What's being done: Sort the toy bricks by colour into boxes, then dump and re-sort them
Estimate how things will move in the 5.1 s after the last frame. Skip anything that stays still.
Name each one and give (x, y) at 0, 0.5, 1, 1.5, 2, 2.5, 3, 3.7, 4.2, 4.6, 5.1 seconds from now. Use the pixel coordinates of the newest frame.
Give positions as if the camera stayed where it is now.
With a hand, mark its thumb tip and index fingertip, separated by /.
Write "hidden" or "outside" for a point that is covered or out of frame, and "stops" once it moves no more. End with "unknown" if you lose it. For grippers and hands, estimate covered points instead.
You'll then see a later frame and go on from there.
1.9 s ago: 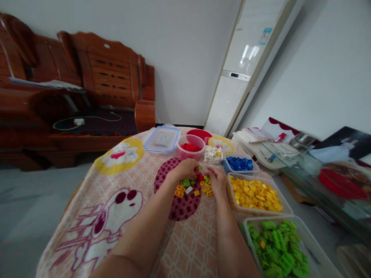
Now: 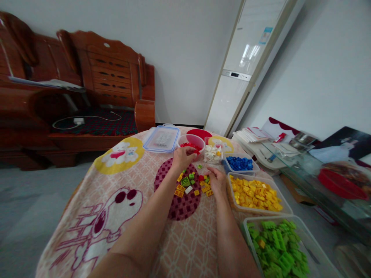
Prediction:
red toy brick: (197, 152) (186, 144) hidden hidden hidden hidden hidden hidden hidden hidden hidden
red toy brick: (201, 178) (201, 178) (201, 178) (201, 178) (202, 173) (186, 145) hidden hidden hidden hidden hidden
small red toy brick: hidden hidden hidden hidden hidden hidden hidden (200, 172) (203, 162) (191, 146) hidden
left hand: (195, 155)/(197, 152) (186, 147)/(185, 143) (193, 153)/(196, 154) (201, 178)/(202, 176) (200, 172)/(202, 172) (186, 148)/(185, 146) (183, 146)/(183, 149) (198, 168)/(199, 167) (204, 166)/(205, 164) (193, 151)/(194, 144) (179, 158)/(180, 161)
right hand: (210, 172)/(206, 167) (211, 172)/(206, 167) (210, 172)/(206, 167) (210, 172)/(206, 167) (210, 172)/(206, 167) (210, 172)/(206, 168) (210, 172)/(205, 168) (209, 172)/(205, 167) (208, 171)/(205, 167) (207, 171)/(205, 167) (201, 172)/(200, 164)

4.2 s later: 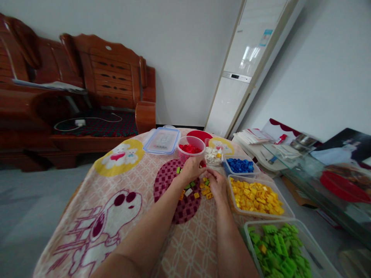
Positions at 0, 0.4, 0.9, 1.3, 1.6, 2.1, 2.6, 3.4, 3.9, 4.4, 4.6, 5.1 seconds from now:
small red toy brick: (203, 164) (191, 147) hidden hidden hidden hidden hidden hidden hidden hidden hidden hidden
white toy brick: (188, 192) (188, 192) (188, 192) (188, 192) (190, 205) (197, 223) (199, 228) stops
large yellow toy brick: (179, 194) (179, 194) (179, 194) (179, 194) (180, 206) hidden hidden hidden hidden (190, 220) stops
square yellow toy brick: (197, 195) (197, 195) (197, 195) (197, 195) (198, 205) hidden hidden hidden hidden hidden hidden hidden
long yellow toy brick: (207, 193) (207, 193) (207, 193) (204, 195) (205, 204) hidden hidden hidden (211, 225) stops
left hand: (204, 168)/(205, 166) (193, 153)/(194, 146) (179, 160)/(180, 163) (196, 175)/(199, 173) (197, 187)/(202, 185) (199, 199)/(203, 195) (199, 196)/(203, 193) (201, 197)/(205, 193) (200, 197)/(204, 190) (201, 192)/(203, 193) stops
right hand: (208, 173)/(205, 169) (208, 173)/(205, 169) (201, 174)/(200, 166) (200, 174)/(195, 174) (203, 181)/(200, 187) (205, 198)/(199, 196) (208, 201)/(202, 193) (209, 201)/(203, 192) (230, 203)/(223, 192) (259, 217)/(249, 208) (257, 217)/(248, 207) (248, 206)/(247, 213)

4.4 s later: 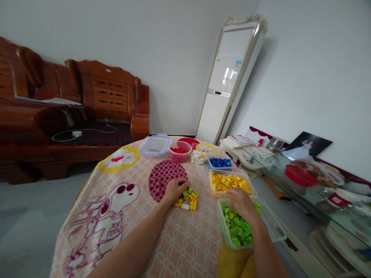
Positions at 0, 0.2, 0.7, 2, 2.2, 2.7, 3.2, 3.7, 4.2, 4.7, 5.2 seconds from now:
green toy brick: hidden hidden hidden hidden hidden hidden hidden hidden (187, 183) (202, 183) hidden
left hand: (187, 183)/(190, 185) (187, 183)/(189, 185) (187, 184)/(190, 184) (188, 209)/(190, 208) (187, 205)/(189, 204) unknown
right hand: (233, 199)/(226, 194) (231, 199)/(225, 193) (225, 191)/(224, 197) (233, 191)/(230, 192) (232, 192)/(229, 194) (230, 192)/(227, 193) (230, 192)/(227, 194) (230, 193)/(227, 195) (231, 193)/(227, 195) (234, 191)/(231, 192) (233, 191)/(231, 192)

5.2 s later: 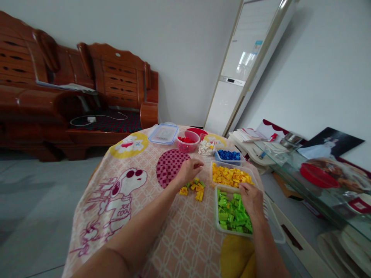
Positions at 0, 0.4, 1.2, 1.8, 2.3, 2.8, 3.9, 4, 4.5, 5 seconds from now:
left hand: (200, 169)/(204, 167) (195, 173)/(197, 172) (224, 192)/(228, 190) (197, 178)/(197, 177) (196, 174)/(201, 171) (218, 189)/(222, 187) (185, 172)/(187, 173) (187, 170)/(190, 170) (221, 192)/(226, 189) (199, 171)/(202, 169)

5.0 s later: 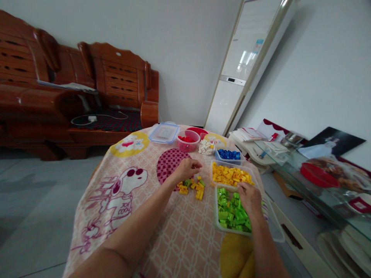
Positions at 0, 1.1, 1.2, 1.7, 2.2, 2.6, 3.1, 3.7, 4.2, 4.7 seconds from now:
green toy brick: hidden hidden hidden hidden (190, 184) (190, 184) (191, 180) (223, 190) hidden hidden
left hand: (199, 170)/(202, 168) (187, 166)/(188, 167) (187, 166)/(188, 167) (186, 168)/(187, 170) (187, 183)/(192, 180) (191, 183)/(194, 179) (191, 177)/(193, 176) (224, 190)/(224, 185) (185, 177)/(185, 176) (184, 181)/(184, 180)
right hand: (239, 186)/(235, 186) (230, 202)/(227, 203) (231, 201)/(228, 202) (241, 181)/(241, 179) (246, 184)/(244, 183) stops

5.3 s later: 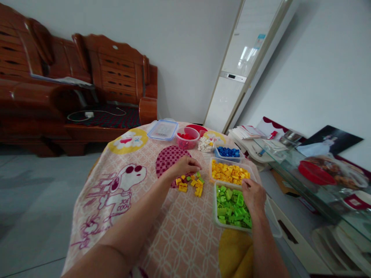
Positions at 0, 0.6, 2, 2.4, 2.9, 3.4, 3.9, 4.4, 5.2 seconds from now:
left hand: (200, 170)/(201, 171) (205, 173)/(209, 172) (222, 194)/(227, 191) (214, 180)/(217, 179) (200, 179)/(204, 181) (201, 179)/(203, 179) (223, 189)/(224, 188) (213, 176)/(216, 176) (203, 171)/(206, 169)

